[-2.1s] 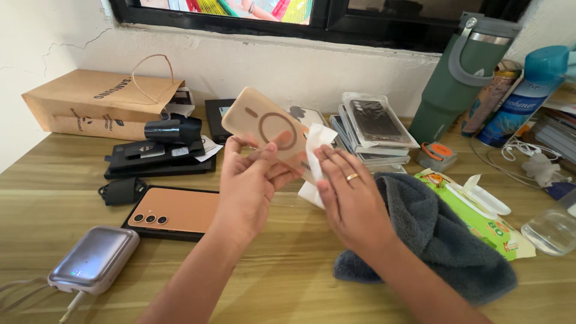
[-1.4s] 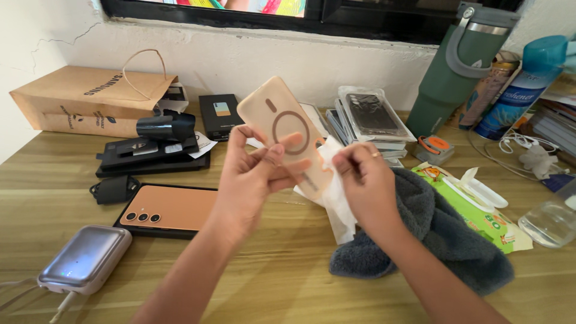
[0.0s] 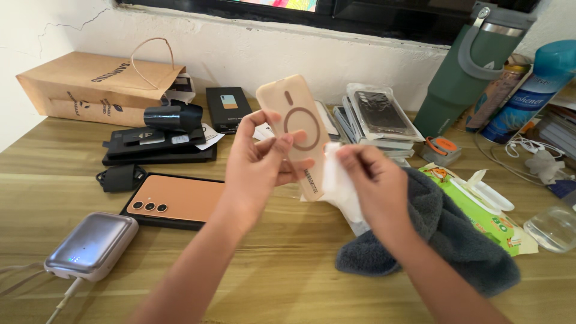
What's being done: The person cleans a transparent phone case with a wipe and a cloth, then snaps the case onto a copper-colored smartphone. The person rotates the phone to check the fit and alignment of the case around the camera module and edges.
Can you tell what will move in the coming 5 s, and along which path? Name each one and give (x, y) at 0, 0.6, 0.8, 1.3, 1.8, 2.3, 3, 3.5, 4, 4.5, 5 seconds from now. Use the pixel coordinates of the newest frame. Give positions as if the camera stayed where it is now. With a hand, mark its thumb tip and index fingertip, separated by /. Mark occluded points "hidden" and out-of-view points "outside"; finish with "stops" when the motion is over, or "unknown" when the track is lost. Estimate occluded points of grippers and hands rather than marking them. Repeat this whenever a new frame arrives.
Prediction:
translucent phone case with magnetic ring: (298, 137) (327, 140) (317, 135) (298, 134) (286, 127) (280, 125) (281, 128) (293, 138) (296, 144) (337, 149) (344, 153)
white wet wipe: (340, 184) (344, 199) (345, 195) (336, 197) (320, 192) (320, 182) (334, 139) (346, 164) (352, 171) (362, 178) (362, 182)
left hand: (287, 134)/(278, 121) (323, 160)/(311, 139) (311, 149)/(299, 131) (286, 137)/(276, 121) (277, 129)/(266, 120) (271, 129)/(257, 121) (287, 140)/(276, 142) (281, 135)/(280, 132) (278, 136)/(281, 139) (301, 146)/(276, 139) (328, 174)/(332, 145)
right hand: (342, 154)/(339, 152) (356, 157)/(346, 154) (346, 158)/(339, 159) (330, 170)/(331, 169) (324, 173)/(329, 162) (319, 177)/(322, 169) (324, 178)/(319, 169) (350, 171)/(348, 155) (372, 159)/(358, 144) (384, 136)/(383, 122) (382, 133)/(379, 123)

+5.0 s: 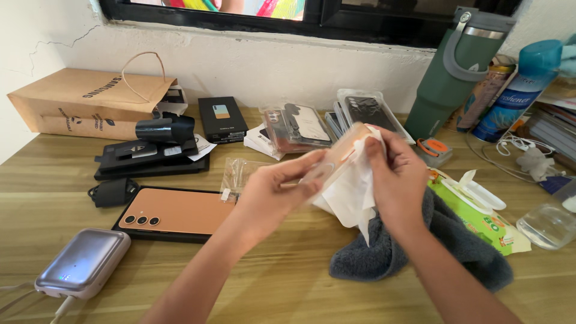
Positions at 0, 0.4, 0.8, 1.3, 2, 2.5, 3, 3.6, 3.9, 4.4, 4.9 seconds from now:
translucent phone case with magnetic ring: (335, 162) (327, 164) (321, 165) (299, 154) (280, 142) (278, 141) (296, 148) (284, 145) (308, 158) (321, 163) (286, 144)
white wet wipe: (355, 189) (345, 193) (354, 169) (322, 159) (294, 196) (284, 214) (293, 216) (302, 230) (319, 204) (330, 190) (284, 216)
left hand: (319, 184)/(323, 155) (314, 180)/(317, 152) (316, 176)/(317, 146) (291, 158)/(289, 133) (271, 148)/(268, 125) (271, 150)/(264, 125) (285, 154)/(282, 132) (270, 148)/(270, 127) (298, 162)/(300, 140) (307, 169)/(312, 147) (267, 147)/(273, 126)
right hand: (371, 141)/(368, 130) (346, 156)/(344, 143) (362, 147)/(365, 133) (317, 180)/(312, 159) (297, 199)/(291, 193) (283, 210)/(268, 197) (305, 200)/(300, 187) (299, 205)/(289, 195) (326, 176)/(320, 169) (337, 164)/(336, 145) (304, 211)/(282, 201)

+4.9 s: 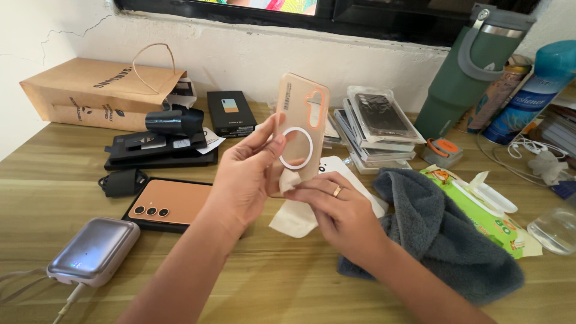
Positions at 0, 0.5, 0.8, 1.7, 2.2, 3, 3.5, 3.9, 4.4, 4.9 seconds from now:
translucent phone case with magnetic ring: (297, 137) (314, 145) (324, 150) (312, 146) (308, 147) (346, 166) (352, 188) (333, 170) (326, 154) (333, 172)
white wet wipe: (293, 209) (302, 209) (308, 215) (300, 187) (293, 201) (335, 184) (371, 157) (341, 173) (320, 204) (349, 180)
left hand: (278, 139)/(284, 118) (298, 149)/(302, 128) (304, 147)/(310, 126) (290, 147)/(296, 129) (288, 148)/(293, 129) (330, 173)/(336, 148) (345, 196)/(348, 163) (322, 178)/(323, 148) (310, 169)/(311, 141) (323, 175)/(326, 149)
right hand: (313, 205)/(292, 194) (298, 207)/(309, 188) (302, 206)/(315, 189) (301, 204)/(295, 176) (292, 212)/(288, 199) (337, 173)/(339, 164) (376, 141)/(381, 139) (343, 163)/(349, 158) (317, 187)/(325, 181) (350, 158)/(359, 150)

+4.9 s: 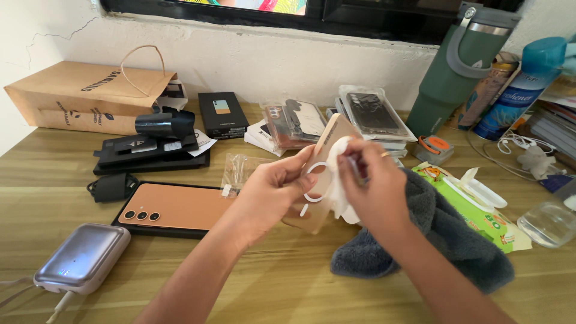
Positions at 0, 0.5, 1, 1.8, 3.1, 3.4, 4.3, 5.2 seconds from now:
translucent phone case with magnetic ring: (324, 173) (328, 180) (313, 180) (302, 160) (290, 148) (265, 136) (290, 155) (283, 158)
white wet wipe: (340, 180) (331, 180) (339, 178) (323, 169) (289, 227) (302, 212) stops
dark gray microfiber cloth: (429, 230) (429, 230) (429, 230) (429, 230) (429, 230) (429, 230) (418, 230) (418, 224)
left hand: (314, 176)/(317, 150) (319, 188)/(321, 156) (301, 188)/(309, 152) (283, 171)/(287, 134) (276, 163)/(272, 127) (252, 154)/(248, 121) (281, 165)/(276, 137) (274, 168)/(264, 141)
right hand: (340, 158)/(349, 150) (333, 167)/(338, 154) (349, 165)/(338, 138) (317, 181)/(312, 162) (289, 208)/(286, 193) (306, 202)/(296, 195) (380, 177)/(373, 171) (361, 242)/(348, 219)

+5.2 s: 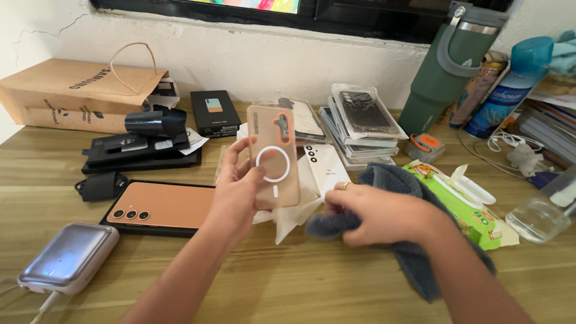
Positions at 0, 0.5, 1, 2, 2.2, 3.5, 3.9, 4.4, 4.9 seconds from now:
translucent phone case with magnetic ring: (273, 157) (277, 154) (313, 173) (299, 162) (291, 159) (293, 157) (260, 138) (281, 151) (302, 167)
dark gray microfiber cloth: (405, 221) (386, 215) (397, 219) (397, 219) (397, 220) (395, 226) (389, 222) (381, 215) (395, 214)
left hand: (264, 166)/(254, 140) (268, 166)/(263, 135) (303, 182)/(303, 140) (295, 175)/(288, 139) (288, 170)/(279, 133) (277, 163)/(276, 129) (249, 151)/(240, 113) (266, 155)/(266, 121) (288, 171)/(287, 133)
right hand: (350, 239)/(338, 217) (338, 154)/(349, 126) (342, 156)/(331, 119) (319, 186)/(312, 157) (312, 187)/(304, 163) (315, 179)/(301, 144) (288, 208)/(276, 196) (339, 156)/(338, 145) (305, 177)/(308, 143)

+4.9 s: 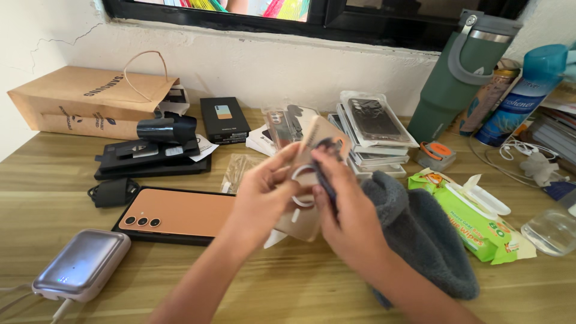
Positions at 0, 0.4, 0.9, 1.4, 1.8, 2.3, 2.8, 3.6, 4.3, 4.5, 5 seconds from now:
translucent phone case with magnetic ring: (313, 177) (289, 168) (302, 172) (316, 185) (315, 186) (320, 188) (304, 175) (320, 172) (318, 177) (311, 184) (305, 194)
dark gray microfiber cloth: (412, 229) (407, 231) (411, 231) (399, 220) (413, 232) (410, 228) (406, 230) (411, 230) (408, 228) (412, 230) (405, 238)
left hand: (299, 181)/(298, 143) (275, 173)/(272, 139) (288, 181)/(289, 144) (301, 191)/(306, 153) (302, 193)/(303, 152) (310, 195)/(313, 155) (294, 180)/(293, 141) (308, 186)/(308, 143) (305, 189)/(309, 149) (302, 193)/(313, 153) (300, 196)/(310, 157)
right hand: (317, 188)/(320, 154) (301, 225)/(284, 192) (303, 214)/(290, 203) (414, 148)/(421, 143) (328, 180)/(344, 153) (332, 176)/(351, 148) (316, 205)/(313, 181) (314, 196)/(330, 163) (314, 204)/(315, 159) (313, 202)/(319, 158) (332, 183)/(327, 145)

